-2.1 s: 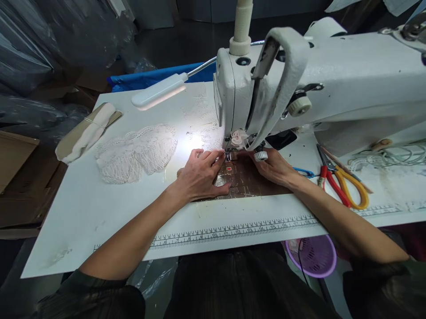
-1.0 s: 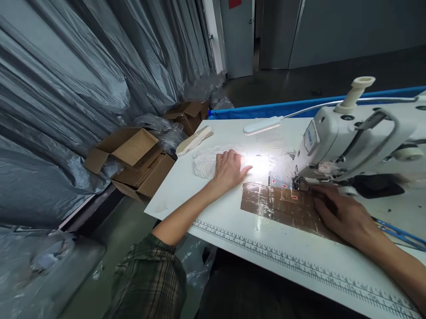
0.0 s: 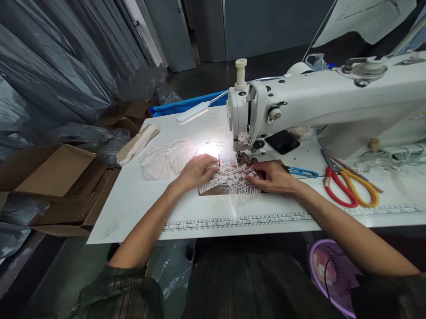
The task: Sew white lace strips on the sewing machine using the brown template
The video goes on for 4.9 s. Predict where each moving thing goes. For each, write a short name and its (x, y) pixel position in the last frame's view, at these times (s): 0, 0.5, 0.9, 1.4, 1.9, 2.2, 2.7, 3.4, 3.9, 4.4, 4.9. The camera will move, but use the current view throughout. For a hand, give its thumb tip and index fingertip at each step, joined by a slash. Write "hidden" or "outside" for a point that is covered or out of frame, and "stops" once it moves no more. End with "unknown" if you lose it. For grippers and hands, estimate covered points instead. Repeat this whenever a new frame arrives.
white lace piece: (232, 178) (247, 184) (242, 177) (246, 175) (222, 179) (224, 183) (225, 181) (228, 181) (225, 180) (225, 181) (232, 179)
left hand: (220, 170)/(221, 168) (230, 186)/(228, 183) (225, 173)/(223, 164) (236, 188)/(236, 180) (227, 179)/(224, 170) (224, 182)/(221, 171) (223, 177)/(218, 166) (224, 177)/(218, 166) (222, 177)/(216, 165) (217, 171)/(213, 162) (232, 184)/(236, 173)
right hand: (245, 178)/(253, 181) (266, 173)/(261, 175) (259, 169)/(263, 173) (255, 168)/(260, 168) (235, 166)/(233, 167) (244, 176)/(235, 171) (242, 173)/(233, 164) (247, 176)/(236, 173) (248, 186)/(236, 184) stops

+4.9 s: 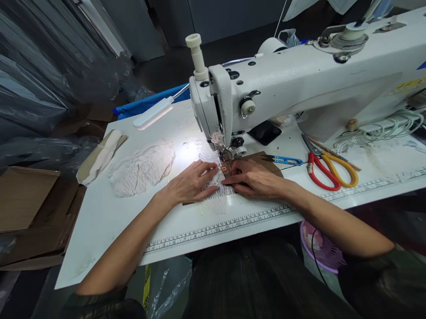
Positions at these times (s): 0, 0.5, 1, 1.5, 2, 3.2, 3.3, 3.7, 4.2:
white lace piece: (215, 184) (219, 184) (218, 181) (220, 180) (221, 180) (217, 169) (213, 169) (215, 166) (214, 171)
left hand: (218, 189)/(221, 174) (222, 184)/(222, 170) (220, 177)/(223, 165) (222, 176)/(222, 163) (222, 176)/(222, 168) (214, 166)/(214, 157) (209, 166)/(210, 161) (218, 177)/(216, 180) (212, 168)/(215, 168)
right hand: (233, 187)/(221, 187) (232, 184)/(223, 182) (232, 180)/(223, 178) (232, 180)/(224, 177) (235, 178)/(224, 176) (235, 171)/(224, 165) (239, 168)/(226, 162) (235, 174)/(229, 165) (228, 177)/(219, 171)

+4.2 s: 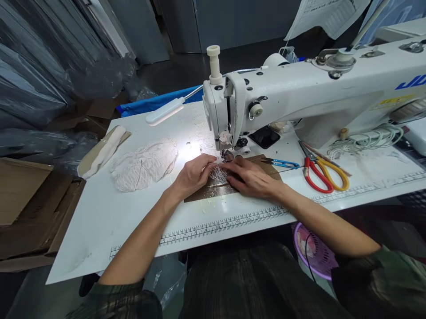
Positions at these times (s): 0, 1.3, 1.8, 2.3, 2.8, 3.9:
white lace piece: (216, 170) (218, 167) (219, 165) (217, 164) (214, 159) (209, 151)
left hand: (216, 166)/(217, 167) (221, 177)/(220, 180) (223, 181)/(222, 182) (223, 186)/(223, 184) (223, 187)/(222, 183) (225, 184)/(224, 168)
right hand: (229, 176)/(221, 170) (233, 186)/(223, 187) (236, 174)/(224, 168) (236, 176)/(224, 174) (233, 176)/(223, 171) (233, 171)/(223, 167)

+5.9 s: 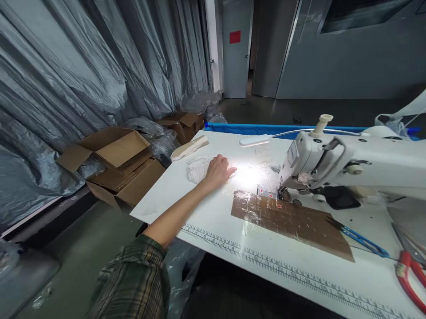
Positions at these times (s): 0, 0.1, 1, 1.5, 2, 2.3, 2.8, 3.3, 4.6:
white lace piece: (205, 168) (207, 169) (268, 233) (274, 214) (276, 213) (272, 213) (265, 214) (263, 211) (262, 210)
left hand: (234, 170)/(230, 171) (226, 167)/(223, 172) (279, 216)/(272, 205) (259, 186)/(263, 186) unknown

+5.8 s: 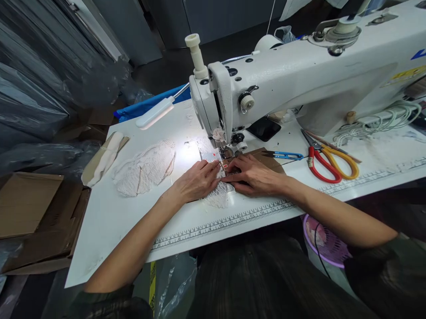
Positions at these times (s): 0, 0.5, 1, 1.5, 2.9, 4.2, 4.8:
white lace piece: (218, 184) (219, 185) (221, 179) (221, 176) (222, 170) (220, 165) (218, 168)
left hand: (219, 181)/(222, 172) (218, 181)/(222, 170) (222, 173)/(224, 161) (221, 173)/(224, 163) (222, 166)/(223, 159) (221, 174)/(222, 174) (219, 167)/(219, 167)
right hand: (232, 186)/(220, 184) (233, 185)/(221, 182) (233, 178)/(223, 175) (232, 177)/(223, 175) (230, 171)/(223, 164) (228, 177)/(225, 171) (234, 173)/(224, 169)

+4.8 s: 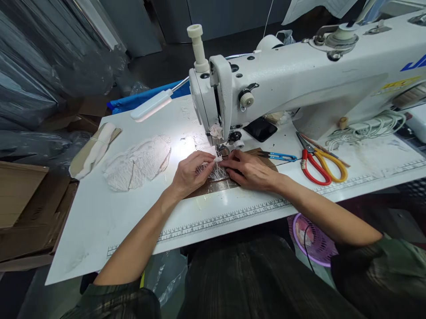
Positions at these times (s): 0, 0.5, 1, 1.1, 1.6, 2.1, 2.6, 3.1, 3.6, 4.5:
white lace piece: (213, 166) (213, 162) (212, 159) (212, 159) (211, 158) (208, 152) (207, 151) (205, 147) (202, 143) (198, 139)
left hand: (214, 165)/(215, 165) (219, 175)/(219, 176) (219, 177)/(219, 178) (219, 177)/(219, 179) (218, 186)/(221, 180) (218, 184)/(221, 178) (217, 180)/(220, 172) (220, 176)/(220, 167) (220, 175)/(218, 164) (221, 173)/(217, 153)
right hand: (229, 172)/(219, 167) (233, 175)/(222, 176) (232, 169)/(220, 169) (231, 169)/(220, 169) (231, 173)/(220, 172) (230, 173)/(219, 170) (228, 169)/(219, 163) (229, 168)/(220, 164) (228, 167)/(219, 162) (236, 157)/(234, 153)

